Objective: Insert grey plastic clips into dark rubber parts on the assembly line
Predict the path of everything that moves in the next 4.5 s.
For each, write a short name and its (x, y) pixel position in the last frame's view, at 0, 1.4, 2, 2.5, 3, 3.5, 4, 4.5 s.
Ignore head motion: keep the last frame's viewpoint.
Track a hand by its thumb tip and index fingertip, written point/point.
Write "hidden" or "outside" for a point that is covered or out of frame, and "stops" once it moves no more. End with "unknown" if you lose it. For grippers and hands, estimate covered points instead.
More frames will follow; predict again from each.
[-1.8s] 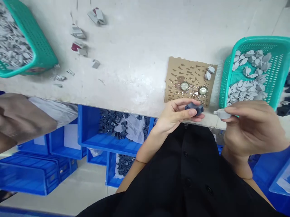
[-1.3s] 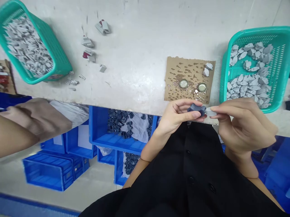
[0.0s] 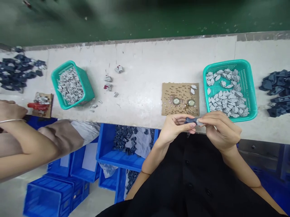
dark rubber part: (192, 121) (160, 30) (160, 30) (160, 30) (160, 30) (160, 30) hidden hidden
grey plastic clip: (200, 122) (166, 29) (166, 29) (166, 29) (166, 29) (166, 29) hidden hidden
dark rubber part: hidden hidden hidden (148, 145) (146, 144) (142, 143) (188, 127) (172, 119)
grey plastic clip: hidden hidden hidden (233, 116) (233, 106) (230, 110) (225, 116) (214, 112)
left hand: (199, 129)/(195, 119) (147, 72)/(144, 65) (152, 139)/(149, 138) (153, 141)/(151, 142) unknown
right hand: (203, 118)/(196, 121) (213, 106)/(211, 107) (216, 116)/(216, 114) (229, 118)/(233, 114) (231, 108)/(234, 104) (224, 112)/(228, 107) (219, 119)/(224, 115) (211, 116)/(212, 109)

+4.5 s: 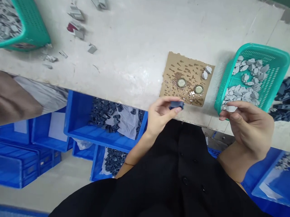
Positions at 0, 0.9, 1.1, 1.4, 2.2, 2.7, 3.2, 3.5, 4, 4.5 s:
dark rubber part: (177, 105) (132, 73) (137, 71) (133, 72) (188, 101) (192, 106) (194, 108) (197, 111) (204, 10) outside
grey plastic clip: (231, 108) (195, 90) (195, 90) (194, 90) (210, 103) (204, 107) (206, 109) (210, 112) (221, 10) outside
left hand: (181, 109)/(178, 100) (162, 72)/(152, 56) (164, 66)/(154, 59) (163, 67)/(157, 62) (195, 104)/(192, 100) (199, 112)/(195, 104) (202, 120)/(196, 107) (203, 115)/(198, 109) (189, 40)/(188, 36) outside
right hand: (227, 112)/(228, 104) (205, 85)/(201, 88) (206, 85)/(201, 88) (204, 86)/(201, 88) (214, 95)/(212, 103) (203, 103)/(205, 105) (207, 103)/(203, 108) (208, 105)/(205, 108) (232, 95)/(235, 88) (224, 98)/(222, 93)

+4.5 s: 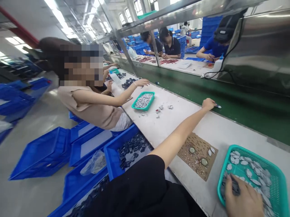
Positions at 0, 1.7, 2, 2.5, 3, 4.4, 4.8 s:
dark rubber part: (216, 105) (189, 100) stops
grey plastic clip: (219, 107) (191, 101) stops
dark rubber part: hidden hidden (144, 168) (165, 149) (190, 155) (181, 154) (185, 156)
grey plastic clip: hidden (238, 183) (229, 177) (223, 174) (217, 169) (205, 161) (205, 162)
left hand: (217, 105)/(215, 104) (152, 167)/(150, 170) (149, 167)/(146, 169) (165, 151)/(165, 152) (192, 157)/(197, 158) (183, 157)/(186, 158) (187, 161)/(189, 159)
right hand: (227, 179)/(229, 176) (242, 182)/(246, 180) (229, 179)/(232, 173) (222, 176)/(226, 176) (216, 171)/(220, 170) (207, 160)/(206, 161) (203, 158)/(204, 158)

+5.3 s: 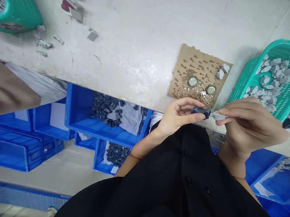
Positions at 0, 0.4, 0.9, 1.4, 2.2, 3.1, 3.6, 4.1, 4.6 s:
dark rubber part: (202, 113) (203, 115) (207, 105) hidden hidden hidden hidden hidden hidden
grey plastic clip: (219, 116) (216, 117) (219, 107) hidden hidden hidden hidden hidden hidden
dark rubber part: hidden hidden hidden hidden hidden hidden hidden (136, 125) (131, 128)
grey plastic clip: hidden hidden hidden hidden hidden hidden (249, 105) (273, 112) (267, 109)
left hand: (208, 119)/(203, 108) (214, 127)/(204, 111) (209, 112)/(201, 102) outside outside (140, 125)/(138, 128) unknown
right hand: (218, 110)/(220, 111) (217, 110)/(216, 115) (210, 107)/(215, 103) (237, 103)/(233, 100) (232, 103)/(232, 94) (232, 107)/(224, 103) (250, 109)/(245, 102) (273, 115)/(270, 107) (275, 112)/(258, 104)

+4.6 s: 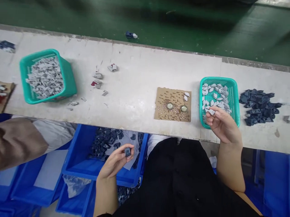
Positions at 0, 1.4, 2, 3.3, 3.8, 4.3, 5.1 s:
dark rubber part: (128, 152) (173, 120) (175, 121) (175, 119) (168, 63) (180, 37) (182, 42)
grey plastic clip: (211, 112) (186, 109) (187, 121) (184, 119) (175, 64) (184, 39) (186, 44)
left hand: (127, 152)/(132, 148) (168, 121)/(171, 118) (171, 121)/(174, 119) (178, 123)/(178, 117) (166, 70)/(164, 66) (173, 41)/(171, 41) (120, 141)/(117, 139)
right hand: (212, 112)/(208, 110) (189, 107)/(181, 109) (181, 117)/(174, 114) (185, 120)/(182, 113) (203, 108)/(203, 104) (205, 108)/(202, 109) (215, 106)/(211, 104)

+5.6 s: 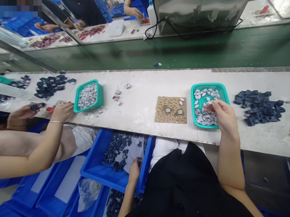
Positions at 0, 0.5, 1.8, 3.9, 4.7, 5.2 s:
dark rubber part: hidden hidden (122, 145) (160, 123) (160, 126) (161, 122)
grey plastic clip: (209, 104) (210, 106) (193, 107) (169, 120) (164, 123) (163, 118)
left hand: (142, 163)/(142, 161) (143, 163)/(142, 158) (128, 140)/(123, 143) (159, 122)/(162, 122) (161, 126)/(163, 125) (160, 119)/(165, 121)
right hand: (212, 101)/(209, 105) (211, 101)/(209, 104) (190, 109)/(193, 105) (166, 115)/(172, 121) (167, 124)/(161, 125) (165, 119)/(158, 115)

